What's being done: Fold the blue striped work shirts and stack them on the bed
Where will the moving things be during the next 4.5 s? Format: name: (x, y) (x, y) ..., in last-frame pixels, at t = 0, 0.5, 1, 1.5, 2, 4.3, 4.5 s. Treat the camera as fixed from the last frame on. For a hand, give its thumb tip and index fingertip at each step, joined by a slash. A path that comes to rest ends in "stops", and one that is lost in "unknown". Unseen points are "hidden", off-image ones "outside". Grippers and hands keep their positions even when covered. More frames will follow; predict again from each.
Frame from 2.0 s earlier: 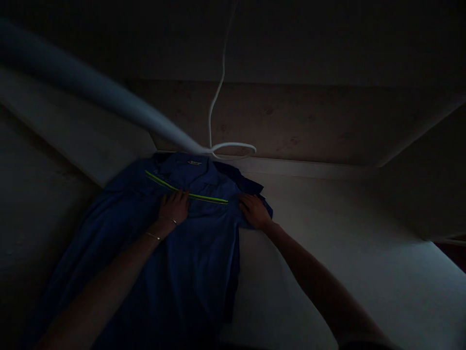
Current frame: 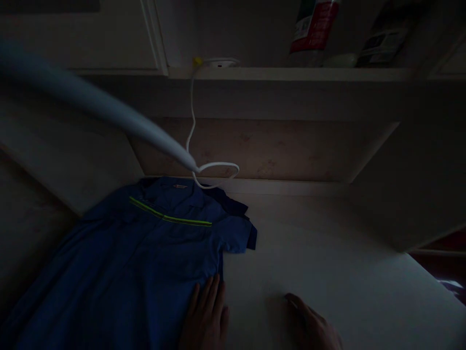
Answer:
blue short-sleeved work shirt with neon stripe: (138, 272) (138, 272) (138, 272) (138, 272) (138, 272) (210, 293) (268, 287)
left hand: (222, 306)/(226, 283) (223, 307)/(227, 284) (225, 305)/(227, 285) (228, 306)/(230, 287) (228, 306)/(229, 290) outside outside/(386, 334)

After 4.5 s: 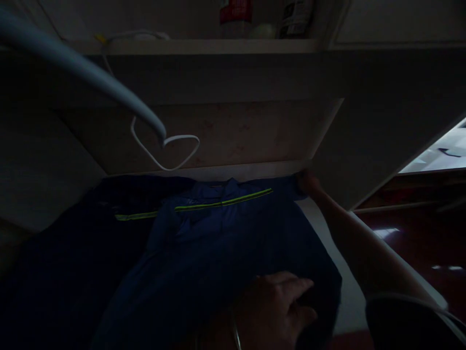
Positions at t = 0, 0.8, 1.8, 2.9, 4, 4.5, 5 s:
blue short-sleeved work shirt with neon stripe: (222, 258) (247, 263) (258, 256) (255, 254) (261, 263) (254, 260) (256, 261)
left hand: (302, 292)/(309, 273) (162, 195)/(162, 192) (179, 208)/(171, 207) (175, 202)/(172, 200) (161, 220)/(163, 215) (152, 202)/(155, 204) (155, 202)/(153, 205)

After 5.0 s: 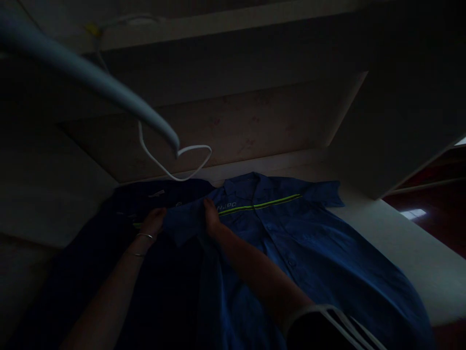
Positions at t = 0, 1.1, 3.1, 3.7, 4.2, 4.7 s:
left hand: (169, 209)/(167, 211) (171, 220)/(171, 219) (228, 215)/(222, 204) stops
right hand: (204, 200)/(204, 196) (199, 206)/(199, 203) (329, 191)/(330, 193) (327, 194)/(326, 196) unknown

